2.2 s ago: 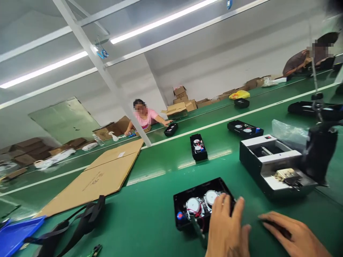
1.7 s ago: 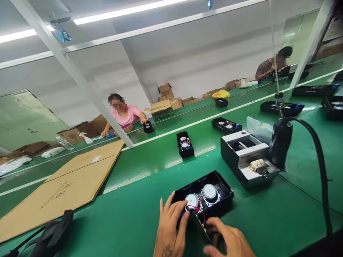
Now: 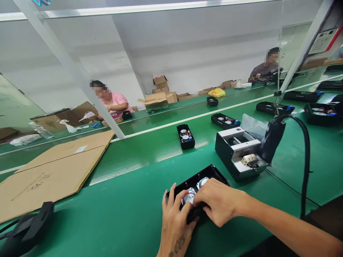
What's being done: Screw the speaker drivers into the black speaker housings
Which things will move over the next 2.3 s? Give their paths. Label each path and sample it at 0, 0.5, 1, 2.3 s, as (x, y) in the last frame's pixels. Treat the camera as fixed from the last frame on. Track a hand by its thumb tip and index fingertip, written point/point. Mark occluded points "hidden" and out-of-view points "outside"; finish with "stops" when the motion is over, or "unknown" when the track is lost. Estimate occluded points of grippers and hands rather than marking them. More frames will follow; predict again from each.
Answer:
black speaker housing with two drivers: (197, 194) (195, 189) stops
left hand: (191, 208)/(193, 204) (191, 210)/(190, 201) (190, 199)/(182, 193) (192, 200)/(180, 198)
right hand: (208, 210)/(198, 210) (204, 206)/(194, 202) (195, 197)/(189, 188) (193, 199)/(183, 190)

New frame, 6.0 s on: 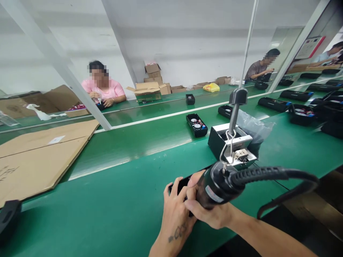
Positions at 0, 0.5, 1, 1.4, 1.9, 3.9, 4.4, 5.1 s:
black speaker housing with two drivers: (185, 191) (193, 192) (196, 188) (198, 192) (196, 190) (200, 190) (179, 162) (158, 134)
black electric screwdriver: hidden (223, 173) (275, 126) (304, 159) (277, 168) (307, 161) (253, 147) (253, 147)
left hand: (193, 202)/(198, 184) (190, 203)/(194, 198) (200, 196)/(204, 188) (210, 197)/(210, 192) (207, 197)/(210, 194) (176, 195)/(189, 189) unknown

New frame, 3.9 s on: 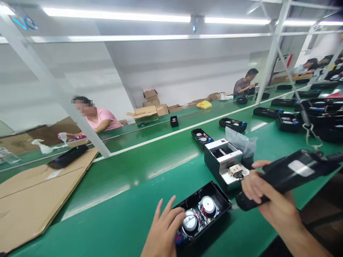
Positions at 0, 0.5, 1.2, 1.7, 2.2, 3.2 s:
black speaker housing with two drivers: (198, 216) (175, 186) (154, 158) stops
black electric screwdriver: (281, 176) (244, 162) stops
right hand: (252, 178)/(253, 167) (243, 195)/(246, 185) (227, 210)/(227, 213) (209, 210)/(208, 213) (178, 195)/(176, 200) (179, 192)/(179, 199)

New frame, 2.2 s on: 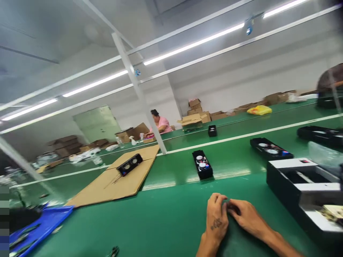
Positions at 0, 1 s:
left hand: (222, 204)/(228, 200) (225, 205)/(231, 208)

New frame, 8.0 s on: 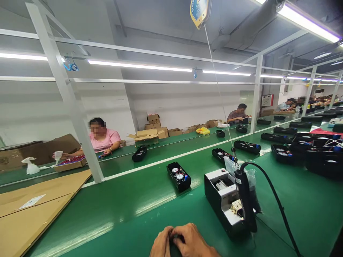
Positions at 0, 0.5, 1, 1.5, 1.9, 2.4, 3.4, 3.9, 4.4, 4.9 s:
right hand: (175, 240)/(170, 239) (177, 242)/(169, 237) (176, 242)/(167, 239) (175, 242)/(167, 242) (175, 242)/(169, 240) (175, 242)/(169, 241) (174, 241)/(166, 226) unknown

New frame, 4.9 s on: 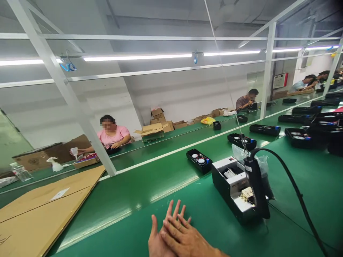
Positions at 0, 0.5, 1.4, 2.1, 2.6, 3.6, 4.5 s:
left hand: (152, 213)/(171, 201) (154, 215)/(176, 203) (166, 214)/(185, 202) (167, 214)/(184, 202) (170, 215)/(179, 200) (178, 220)/(182, 202) (154, 219)/(157, 218)
right hand: (170, 253)/(161, 233) outside/(161, 229) (191, 198)/(190, 212) (194, 194)/(188, 207) (191, 203)/(186, 203) (191, 205)/(189, 207) (195, 204)/(196, 211)

